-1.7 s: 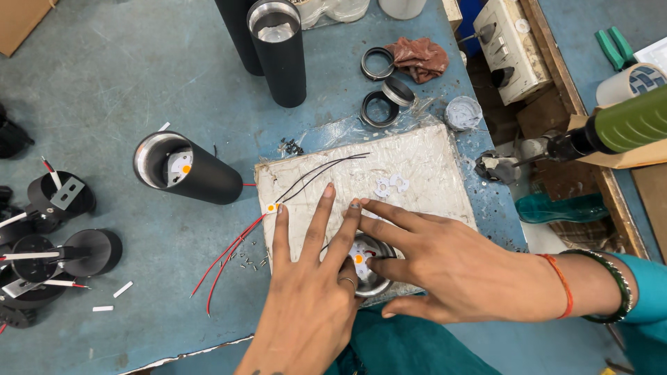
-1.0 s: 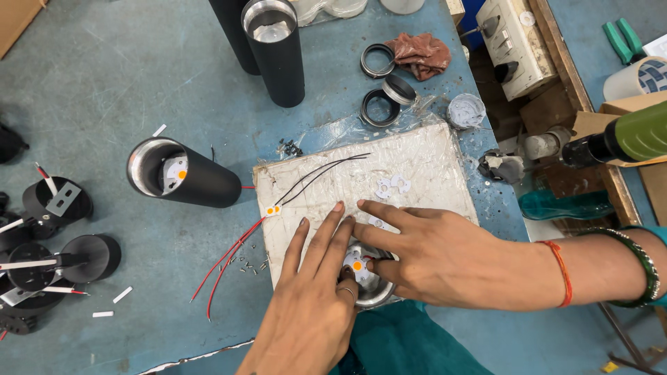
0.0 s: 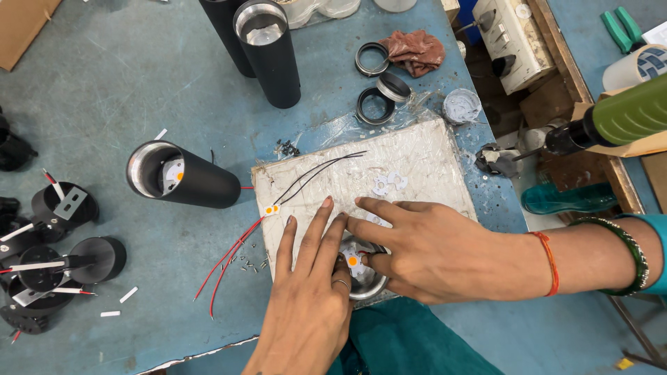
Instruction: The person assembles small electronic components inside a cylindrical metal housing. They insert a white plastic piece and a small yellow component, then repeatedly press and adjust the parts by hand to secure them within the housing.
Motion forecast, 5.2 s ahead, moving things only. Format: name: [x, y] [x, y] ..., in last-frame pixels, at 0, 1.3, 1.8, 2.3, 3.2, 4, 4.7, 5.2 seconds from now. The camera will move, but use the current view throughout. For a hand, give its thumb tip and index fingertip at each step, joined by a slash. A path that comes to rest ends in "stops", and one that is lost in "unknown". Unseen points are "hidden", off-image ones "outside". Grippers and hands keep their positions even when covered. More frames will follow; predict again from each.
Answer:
left hand: [343, 293]/[332, 284] [333, 286]/[335, 263] [334, 293]/[337, 259] [325, 297]/[334, 255] [332, 295]/[336, 271] [328, 299]/[339, 265] [326, 301]/[333, 284] [329, 299]/[338, 266]
right hand: [392, 287]/[381, 260] [362, 256]/[317, 219] [361, 254]/[339, 246] [362, 263]/[333, 238] [365, 269]/[364, 256] [360, 269]/[360, 256] [359, 268]/[359, 256] [387, 306]/[379, 279]

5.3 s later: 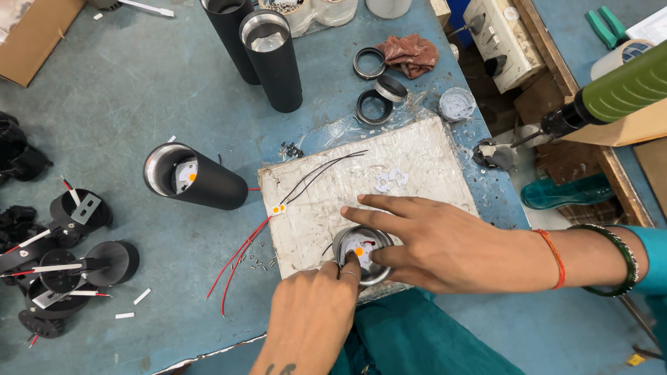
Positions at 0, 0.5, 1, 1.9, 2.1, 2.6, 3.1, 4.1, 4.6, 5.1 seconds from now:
left hand: [340, 288]/[348, 259] [341, 288]/[348, 263] [341, 289]/[345, 254] [341, 294]/[345, 262] [339, 294]/[344, 270] [341, 300]/[346, 259] [344, 300]/[347, 262] [341, 294]/[345, 269] [340, 294]/[345, 274] [380, 266]/[337, 231]
right hand: [397, 285]/[388, 262] [397, 281]/[375, 254] [391, 281]/[380, 255] [385, 295]/[385, 252] [384, 297]/[381, 253] [380, 284]/[386, 252] [382, 285]/[386, 250] [372, 259]/[380, 250] [374, 257]/[374, 251] [379, 257]/[376, 248]

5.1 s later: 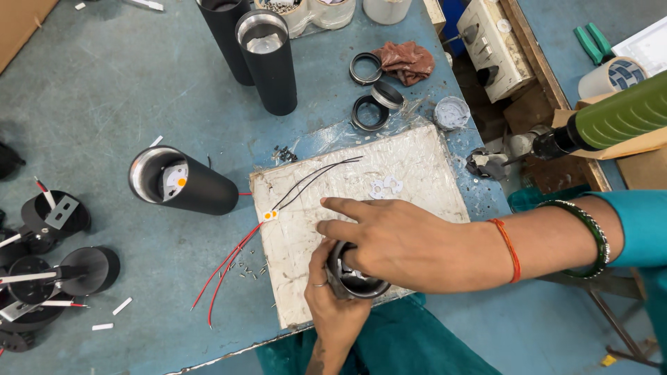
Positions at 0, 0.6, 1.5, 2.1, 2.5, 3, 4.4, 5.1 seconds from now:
left hand: [374, 274]/[330, 238] [363, 272]/[329, 234] [364, 274]/[336, 235] [363, 272]/[344, 243] [363, 275]/[338, 240] stops
right hand: [374, 267]/[371, 257] [367, 268]/[376, 257] [363, 272]/[383, 260] [360, 270]/[381, 262] [369, 260]/[387, 253] [369, 257]/[379, 250] [365, 252]/[373, 248] [365, 255]/[370, 253]

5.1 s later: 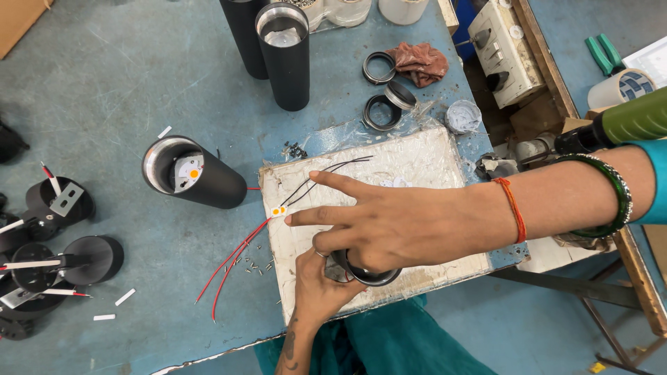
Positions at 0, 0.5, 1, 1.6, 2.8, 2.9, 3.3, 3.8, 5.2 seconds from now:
black cylindrical metal housing: [365, 267] [365, 266] [365, 267] [365, 266] [377, 266] [378, 266] [387, 275] stops
white plastic holder with yellow LED chip: hidden [364, 266] [365, 267] [365, 269] [372, 262] [373, 261] [391, 275] [394, 272] hidden
left hand: [370, 274]/[348, 236] [370, 276]/[348, 234] [369, 275]/[348, 237] [369, 275]/[347, 237] [381, 280]/[359, 232] [379, 281]/[360, 232] [384, 284]/[367, 240] [382, 279]/[362, 242] [377, 283]/[356, 245]
right hand: [379, 257]/[384, 254] [378, 250]/[393, 250] [375, 255]/[377, 252] [374, 257]/[374, 253] [439, 247]/[437, 237] [436, 272]/[434, 263] [415, 278]/[411, 268] [408, 280]/[410, 270] [410, 284]/[411, 272]

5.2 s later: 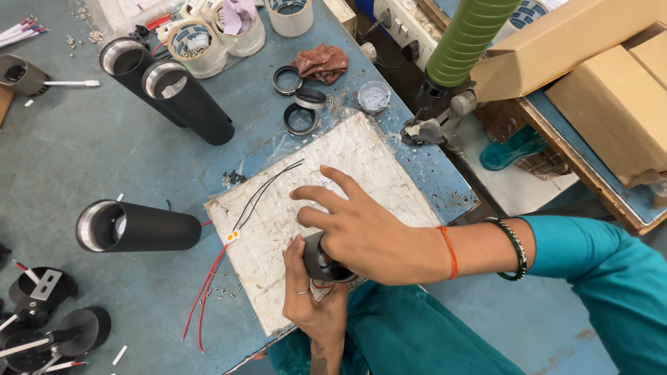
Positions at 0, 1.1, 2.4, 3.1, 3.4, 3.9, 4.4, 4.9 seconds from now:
black cylindrical metal housing: [326, 258] [319, 266] [339, 243] [322, 262] [321, 273] [316, 282] [314, 287] [314, 289]
left hand: [336, 269]/[297, 241] [334, 268]/[289, 241] [348, 262]/[309, 245] [338, 266]/[295, 248] [339, 273]/[292, 252] [328, 286]/[285, 260] stops
right hand: [343, 259]/[343, 248] [330, 272]/[337, 260] [362, 234]/[362, 235] [337, 273]/[340, 262] [342, 288]/[347, 281] [331, 298]/[334, 290] stops

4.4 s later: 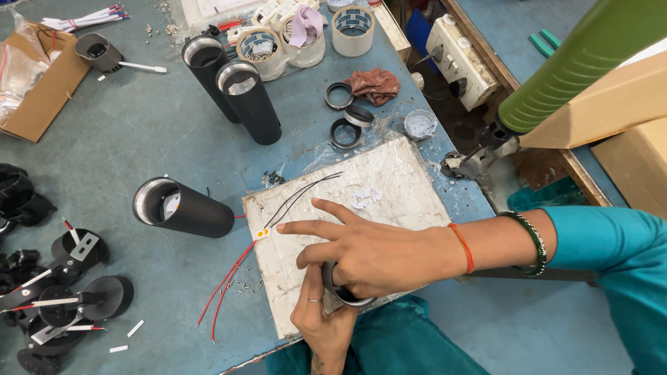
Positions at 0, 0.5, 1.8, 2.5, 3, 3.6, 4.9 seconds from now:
right hand: [357, 294]/[362, 285] [355, 295]/[361, 285] [363, 269]/[360, 262] [356, 265]/[353, 259] [360, 280]/[365, 269] [358, 281]/[366, 270] [356, 282]/[360, 278]

